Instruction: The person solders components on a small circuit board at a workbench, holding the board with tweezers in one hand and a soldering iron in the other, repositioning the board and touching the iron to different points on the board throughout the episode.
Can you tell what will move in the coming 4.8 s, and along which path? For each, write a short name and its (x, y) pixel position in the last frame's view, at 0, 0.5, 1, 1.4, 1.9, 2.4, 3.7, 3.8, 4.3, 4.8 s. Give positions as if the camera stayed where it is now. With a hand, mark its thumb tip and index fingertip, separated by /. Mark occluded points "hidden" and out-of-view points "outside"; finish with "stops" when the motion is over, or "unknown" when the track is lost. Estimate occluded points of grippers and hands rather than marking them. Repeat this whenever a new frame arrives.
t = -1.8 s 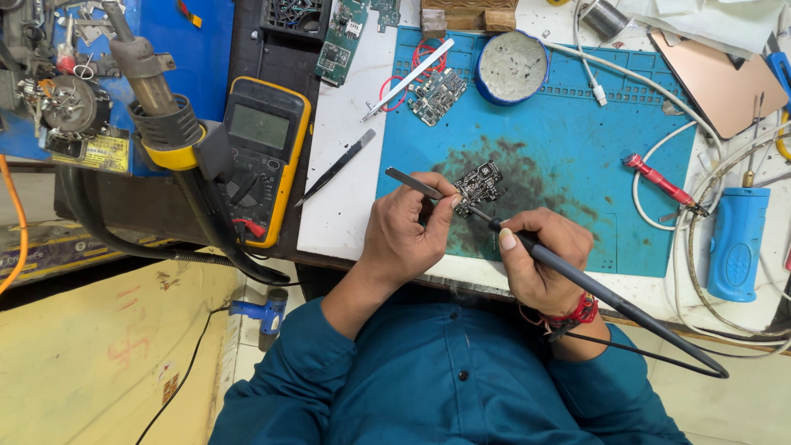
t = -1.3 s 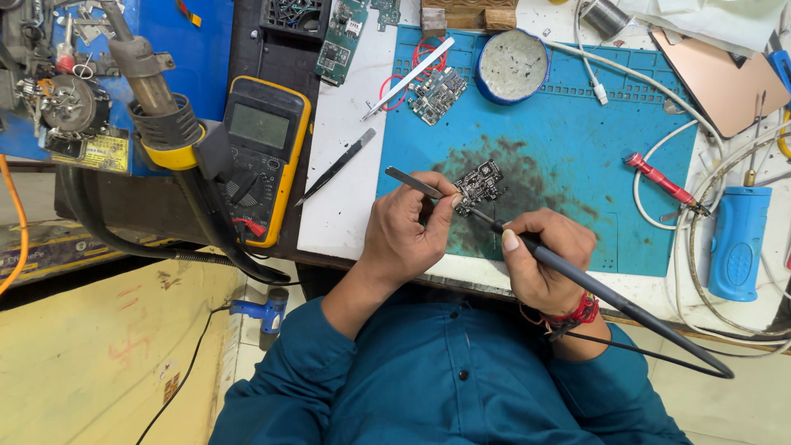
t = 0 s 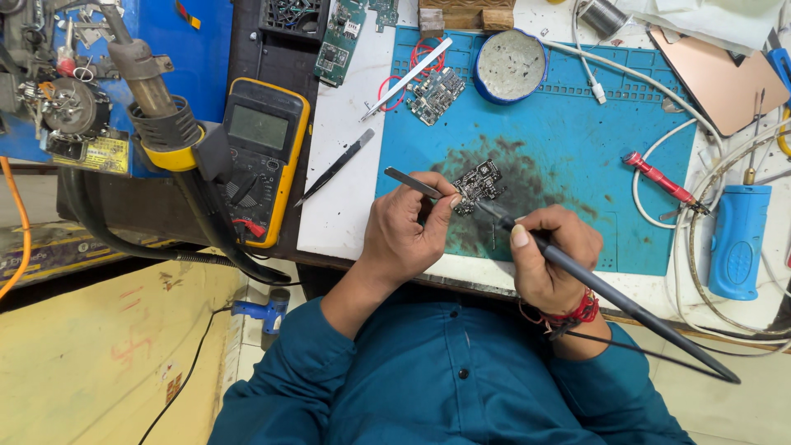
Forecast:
gray soldering iron: (569, 265) (565, 273) (563, 273) (561, 272) (566, 277) (557, 273) (572, 254) (574, 256) (573, 248) (573, 248)
right hand: (518, 225)/(524, 226) (506, 235)/(516, 234) (506, 235)/(516, 235) (505, 237)/(516, 237) (512, 238)/(520, 237) (503, 234)/(514, 234) (507, 221)/(526, 212) (508, 217)/(523, 217) stops

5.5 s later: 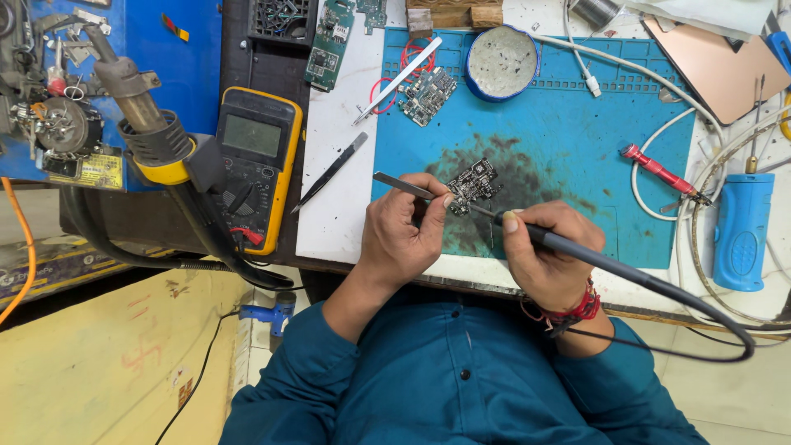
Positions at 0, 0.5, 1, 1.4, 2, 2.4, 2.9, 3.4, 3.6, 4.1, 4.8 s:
small black circuit board: (471, 184) (472, 185) (472, 184) (472, 184) (465, 187) (461, 204) (450, 211) (444, 215) (441, 214) (450, 213) (451, 214)
silver metal tweezers: (413, 190) (414, 190) (414, 190) (414, 190) (374, 187) (364, 191) (366, 194) (376, 195) (379, 194) (405, 191) (409, 192)
gray soldering iron: (573, 250) (572, 250) (571, 252) (568, 253) (498, 230) (504, 226) (492, 236) (492, 236) (488, 235) (574, 249) (567, 246)
left hand: (449, 195)/(441, 189) (449, 196)/(441, 190) (451, 197)/(442, 191) (451, 196)/(442, 190) (413, 186)/(400, 173) (400, 188)/(387, 177) (403, 191)/(390, 179) (415, 192)/(403, 181) (418, 193)/(405, 180) (443, 191)/(439, 187) (445, 193)/(439, 187)
right hand: (507, 211)/(520, 219) (505, 213)/(518, 220) (505, 214)/(518, 226) (503, 216)/(517, 227) (459, 223)/(478, 187) (463, 217)/(490, 188) (467, 226)/(472, 188) (455, 233)/(469, 189) (457, 236)/(465, 196) (516, 214)/(520, 201) (505, 212)/(510, 209)

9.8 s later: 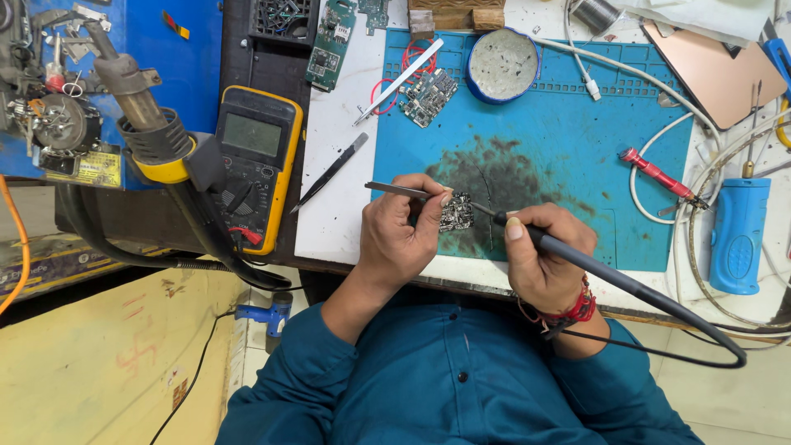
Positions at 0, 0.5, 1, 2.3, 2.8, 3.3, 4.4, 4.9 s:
small black circuit board: (451, 211) (452, 212) (453, 212) (459, 195) stops
silver metal tweezers: (409, 193) (411, 192) (412, 190) (389, 191) (426, 197) stops
gray soldering iron: (572, 255) (563, 252) (564, 253) (505, 235) (557, 291) stops
left hand: (446, 194)/(438, 188) (448, 195)/(440, 189) (450, 193)/(442, 187) (429, 190)/(416, 179) (461, 207)/(455, 201) stops
right hand: (513, 217)/(515, 218) (506, 216)/(509, 219) (506, 216)/(510, 219) (469, 222)/(495, 185) (515, 252)/(519, 247) (506, 244)/(509, 243) stops

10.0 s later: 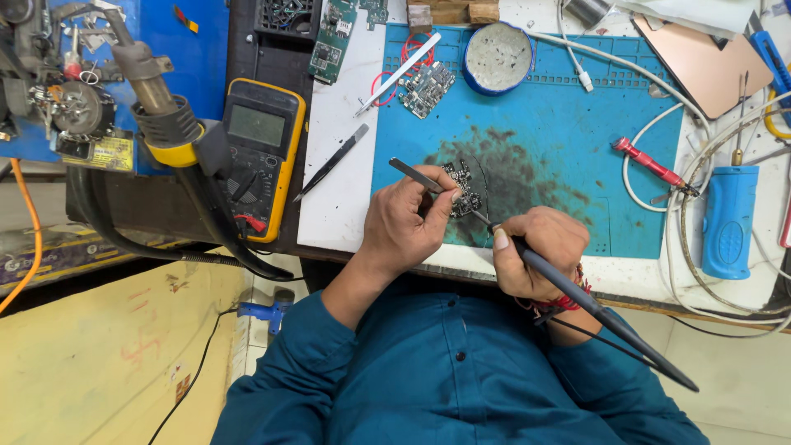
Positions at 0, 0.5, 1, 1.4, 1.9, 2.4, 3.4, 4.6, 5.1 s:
silver metal tweezers: (423, 180) (422, 180) (422, 180) (424, 181) (424, 181) (424, 182) (425, 183) (425, 183) (390, 179)
gray soldering iron: (551, 274) (551, 272) (552, 274) (552, 274) (551, 273) (554, 274) (552, 277) (550, 278) (499, 222)
left hand: (456, 193)/(450, 186) (457, 191)/(450, 182) (456, 192)/(450, 183) (457, 191)/(450, 184) (458, 193)/(450, 186) (457, 192)/(451, 185) (459, 194)/(451, 187) (459, 194)/(451, 187) (433, 179)/(425, 174)
right hand: (501, 228)/(505, 232) (501, 225)/(507, 231) (501, 228)/(507, 232) (501, 229)/(506, 232) (502, 227)/(507, 230) (503, 227)/(509, 230) (500, 233)/(504, 234) (498, 234)/(502, 235) (456, 219)/(485, 180)

